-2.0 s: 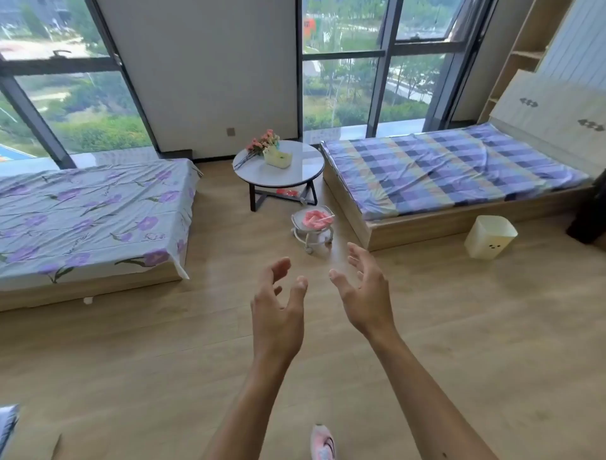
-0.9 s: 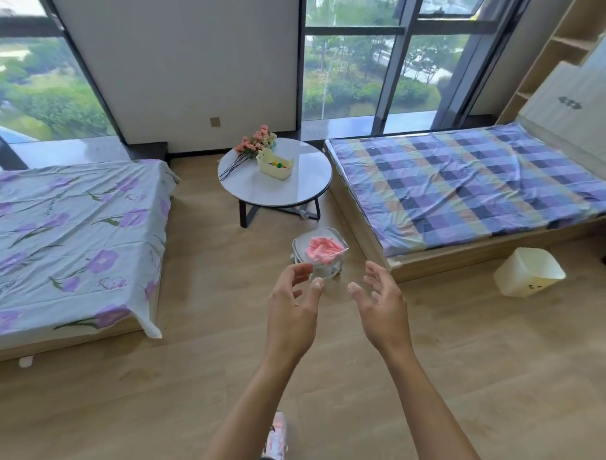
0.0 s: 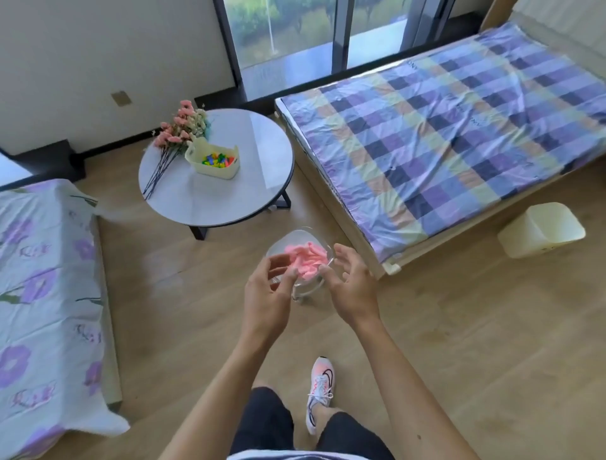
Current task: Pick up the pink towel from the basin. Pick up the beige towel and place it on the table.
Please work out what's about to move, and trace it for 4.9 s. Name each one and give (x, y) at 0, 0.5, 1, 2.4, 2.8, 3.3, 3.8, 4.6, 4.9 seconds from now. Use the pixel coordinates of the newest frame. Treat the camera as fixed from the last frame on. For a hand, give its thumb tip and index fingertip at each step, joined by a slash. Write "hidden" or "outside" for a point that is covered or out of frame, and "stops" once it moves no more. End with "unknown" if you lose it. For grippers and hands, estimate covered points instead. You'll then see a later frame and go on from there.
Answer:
pink towel: (307, 259) (307, 259) (307, 259) (356, 262) (476, 284) outside outside outside outside
left hand: (296, 265)/(298, 258) (301, 232)/(300, 230) (295, 256)/(295, 253) (367, 231)/(371, 226) (522, 287)/(538, 240) outside outside outside outside
right hand: (321, 267)/(331, 244) (317, 236)/(322, 223) (308, 248)/(312, 241) (358, 248)/(359, 235) (518, 276)/(525, 278) outside outside outside outside

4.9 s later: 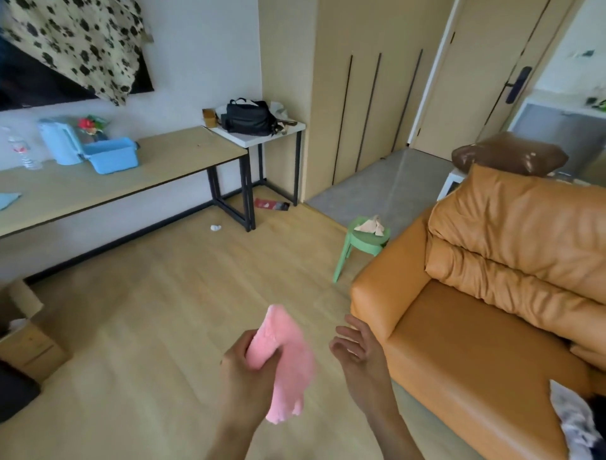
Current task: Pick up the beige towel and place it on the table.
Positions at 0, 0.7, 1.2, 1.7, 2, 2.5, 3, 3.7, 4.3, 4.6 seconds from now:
pink towel: (287, 360) (318, 172) (327, 134) (348, 126) (361, 125) (363, 139) (361, 137) (355, 110) (279, 72) (223, 58)
beige towel: (370, 227) (370, 227) (370, 227) (370, 227) (370, 227) (372, 225) (372, 226) (359, 176) (283, 129) (232, 130)
left hand: (278, 350)/(275, 347) (310, 198)/(310, 196) (323, 164)/(322, 161) (344, 152)/(341, 155) (352, 157)/(350, 159) (353, 171)/(352, 171) (349, 172)/(347, 172) (348, 147)/(345, 149) (286, 115)/(277, 109) (226, 118)/(225, 111)
right hand: (332, 344)/(341, 319) (338, 208)/(345, 198) (340, 176)/(346, 174) (358, 184)/(362, 187) (361, 199)/(367, 203) (363, 214)/(369, 219) (363, 214)/(366, 220) (361, 160)/(360, 155) (282, 113)/(278, 111) (229, 111)/(225, 107)

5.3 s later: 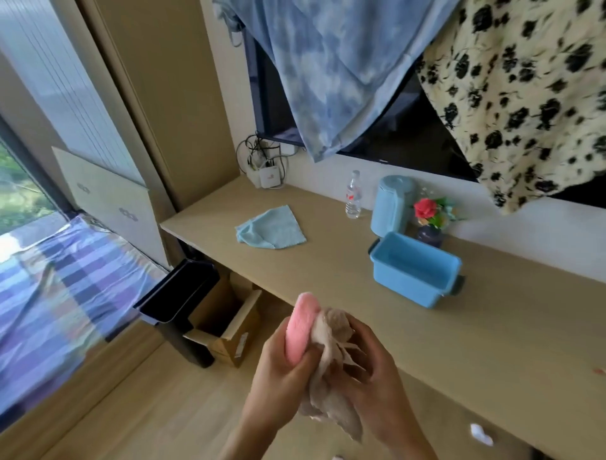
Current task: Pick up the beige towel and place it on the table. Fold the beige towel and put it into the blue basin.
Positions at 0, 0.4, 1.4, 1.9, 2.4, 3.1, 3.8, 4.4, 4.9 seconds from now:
pink towel: (301, 327) (282, 219) (278, 241) (269, 222) stops
beige towel: (331, 368) (306, 249) (275, 233) (276, 234) (272, 215) (316, 220) (330, 234) (319, 270) (322, 274)
left hand: (320, 346)/(324, 326) (303, 237)/(304, 222) (269, 219)/(267, 211) (275, 222)/(274, 216) (280, 194)/(276, 202) (306, 196)/(308, 193) (302, 223)/(304, 222) (299, 249)/(297, 246) (311, 241)/(311, 241)
right hand: (322, 362)/(330, 322) (303, 244)/(307, 218) (281, 224)/(291, 222) (285, 231)/(295, 231) (294, 228)/(303, 226) (319, 206)/(327, 205) (338, 250)/(338, 241) (338, 280)/(338, 272) (353, 274)/(355, 273)

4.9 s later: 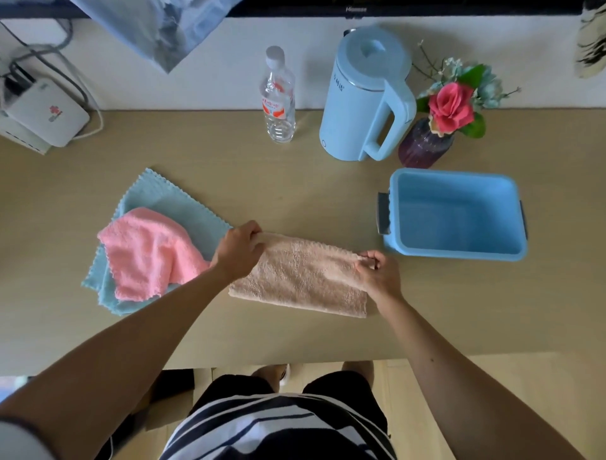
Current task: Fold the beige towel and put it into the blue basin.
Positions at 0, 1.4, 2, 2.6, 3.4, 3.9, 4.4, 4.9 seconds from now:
beige towel: (301, 275) (297, 281) (293, 275) (293, 267) (297, 268) (304, 289) (306, 298) (427, 216)
left hand: (259, 242)/(258, 243) (279, 329)/(296, 311) (290, 305)/(276, 322) (265, 266)/(260, 265) (289, 293)/(282, 257) (289, 285)/(272, 274) (288, 295)/(279, 268) (409, 229)/(398, 189)
right hand: (357, 263)/(358, 259) (344, 335)/(325, 324) (313, 302)/(311, 297) (313, 253)/(315, 247) (312, 284)/(320, 256) (324, 298)/(342, 280) (327, 309)/(318, 292) (467, 225)/(453, 194)

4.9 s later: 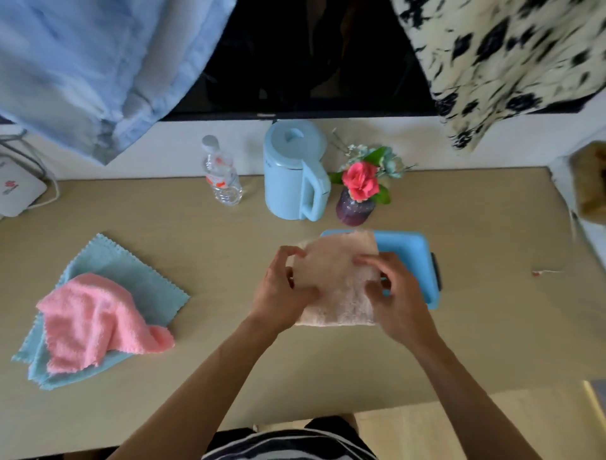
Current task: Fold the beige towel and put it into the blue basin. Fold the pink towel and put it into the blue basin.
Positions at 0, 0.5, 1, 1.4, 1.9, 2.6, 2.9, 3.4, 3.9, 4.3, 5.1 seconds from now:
pink towel: (97, 322) (97, 322) (97, 322) (97, 322) (97, 322) (97, 322) (97, 322) (127, 322) (167, 324) (186, 289) (180, 278)
beige towel: (335, 279) (379, 270) (377, 279) (376, 281) (375, 276) stops
left hand: (318, 292)/(307, 257) (363, 277)/(363, 249) (365, 287)/(362, 262) (362, 298)/(359, 257) (377, 281)/(366, 258) (180, 327)/(170, 314) (160, 351)/(146, 332) (109, 345)/(82, 328) (134, 330)/(135, 286) (123, 255)/(109, 290) (103, 219)/(98, 253)
right hand: (370, 285)/(353, 259) (403, 278)/(394, 256) (397, 278)/(390, 265) (394, 284)/(384, 264) (388, 282)/(386, 258) (224, 313)/(230, 274) (175, 337)/(177, 303) (157, 348)/(149, 311) (129, 300)/(132, 318) (157, 268)/(150, 269) (228, 254)/(225, 264)

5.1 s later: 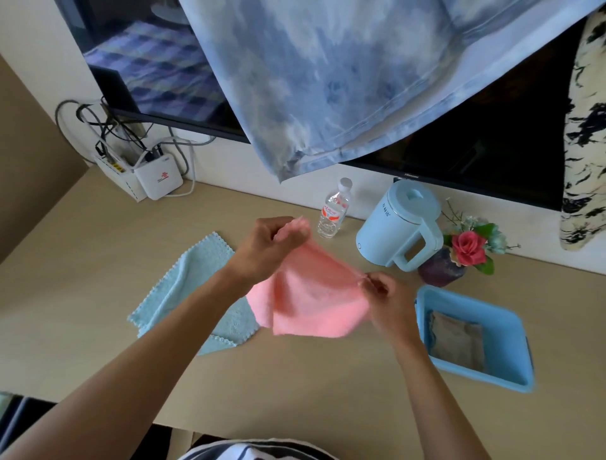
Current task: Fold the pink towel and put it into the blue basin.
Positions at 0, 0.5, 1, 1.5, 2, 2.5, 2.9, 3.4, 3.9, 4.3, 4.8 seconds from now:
pink towel: (308, 289) (333, 308) (313, 396) (315, 388) (320, 380) (327, 373) (327, 367) (330, 361) (329, 352) (333, 354) (326, 354)
left hand: (309, 227)/(288, 251) (287, 286)/(288, 295) (262, 368)/(258, 378) (281, 335)/(281, 337) (309, 401)/(303, 356) (302, 429)/(324, 404) (301, 453)/(319, 405) (314, 365)/(308, 373) (309, 350)/(307, 315) (323, 367)/(330, 331) (308, 362)/(297, 330)
right hand: (361, 280)/(360, 288) (367, 344)/(389, 340) (365, 415)/(368, 418) (378, 386)/(371, 378) (346, 417)/(349, 387) (350, 446)/(342, 414) (345, 418)/(348, 427) (349, 388)/(355, 384) (352, 356)/(361, 334) (343, 365)/(351, 338) (339, 370)/(365, 346)

